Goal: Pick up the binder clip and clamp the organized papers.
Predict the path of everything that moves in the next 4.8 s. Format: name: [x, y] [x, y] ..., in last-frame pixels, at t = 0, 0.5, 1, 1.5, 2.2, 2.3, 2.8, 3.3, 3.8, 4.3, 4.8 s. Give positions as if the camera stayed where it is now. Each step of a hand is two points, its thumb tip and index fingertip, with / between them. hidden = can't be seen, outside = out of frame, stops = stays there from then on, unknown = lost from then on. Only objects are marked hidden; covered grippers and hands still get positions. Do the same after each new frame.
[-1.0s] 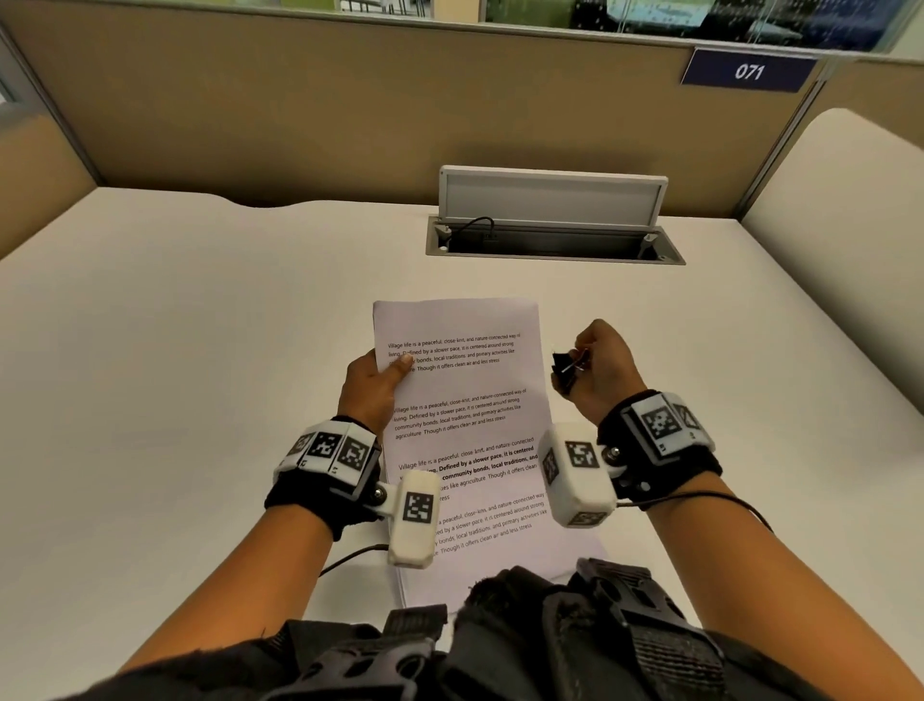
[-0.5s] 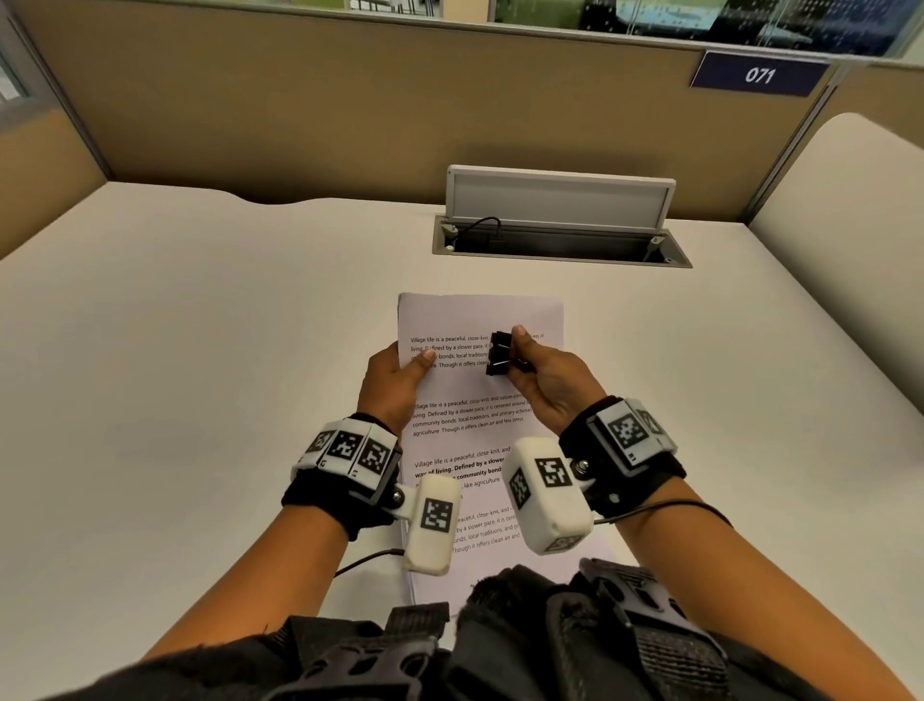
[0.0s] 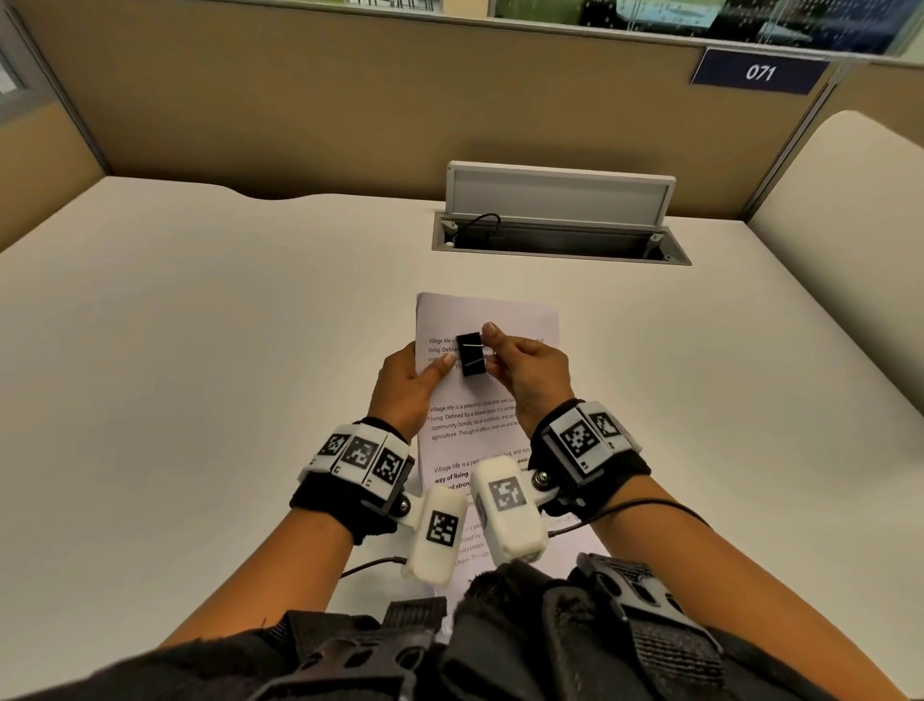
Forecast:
black binder clip: [471, 354] [457, 358] [459, 356] [501, 306] [470, 326] [467, 338] [457, 353] [459, 352] [452, 353] [463, 338] [497, 276]
left hand: [452, 350]/[455, 350] [449, 356]/[451, 352] [449, 349]/[450, 344] [431, 337]/[441, 336] [436, 334]/[445, 331] [437, 335]/[446, 333] [448, 346]/[446, 337] [447, 344]/[444, 336] [443, 343]/[441, 334] [440, 333]/[446, 330] [437, 331]/[442, 332]
right hand: [485, 328]/[485, 339] [474, 340]/[470, 340] [482, 357]/[480, 355] [529, 328]/[512, 318] [503, 307]/[498, 333] [500, 313]/[494, 333] [487, 328]/[480, 343] [485, 327]/[476, 341] [463, 353]/[466, 343] [484, 342]/[478, 331] [535, 282]/[522, 269]

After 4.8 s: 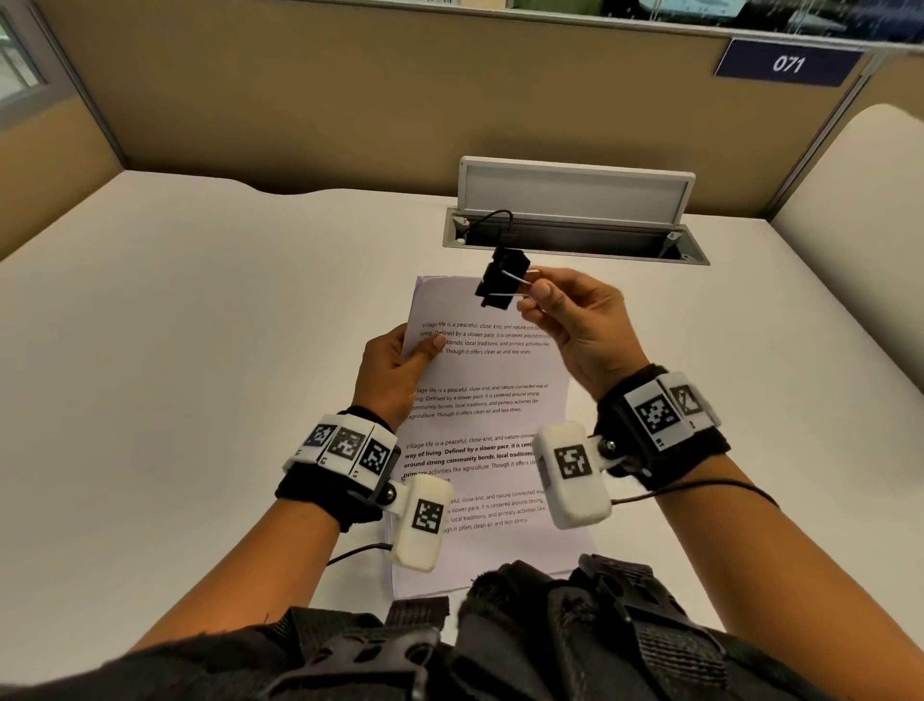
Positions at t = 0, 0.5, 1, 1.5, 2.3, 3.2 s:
black binder clip: [502, 278] [474, 282] [460, 298] [415, 268] [531, 243] [620, 243]
stack of printed papers: [487, 426] [480, 429] [479, 430] [473, 408] [583, 339] [660, 315]
left hand: [442, 332]/[447, 332] [438, 332]/[445, 330] [440, 333]/[444, 332] [410, 315]/[413, 312] [524, 324]/[511, 320] [619, 359]/[614, 343]
right hand: [542, 285]/[528, 270] [489, 283]/[495, 258] [474, 296]/[466, 259] [515, 305]/[572, 244] [659, 372]/[646, 360] [717, 331]/[731, 326]

